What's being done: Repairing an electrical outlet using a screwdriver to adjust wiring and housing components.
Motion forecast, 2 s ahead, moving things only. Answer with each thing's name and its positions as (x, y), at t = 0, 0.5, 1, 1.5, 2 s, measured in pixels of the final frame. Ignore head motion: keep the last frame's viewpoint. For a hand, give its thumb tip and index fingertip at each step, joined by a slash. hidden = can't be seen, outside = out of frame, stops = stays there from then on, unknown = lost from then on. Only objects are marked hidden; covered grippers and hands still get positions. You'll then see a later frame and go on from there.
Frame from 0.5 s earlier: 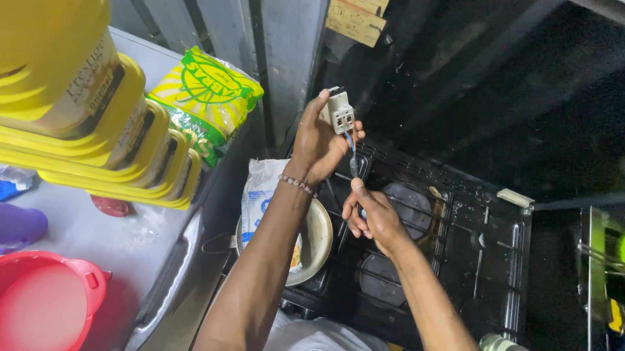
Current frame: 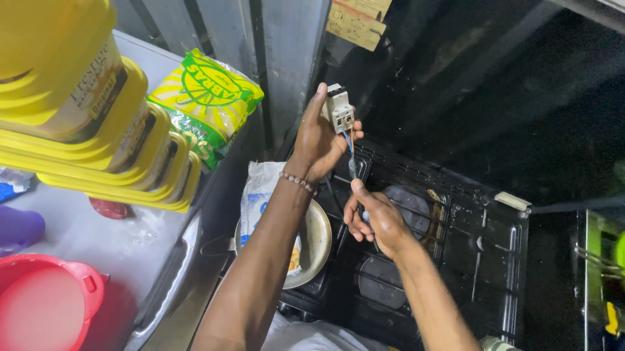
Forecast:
left hand: (321, 85)/(350, 101) (322, 84)/(350, 103) (325, 87)/(330, 88) (336, 96)/(335, 91) (336, 101)/(347, 104)

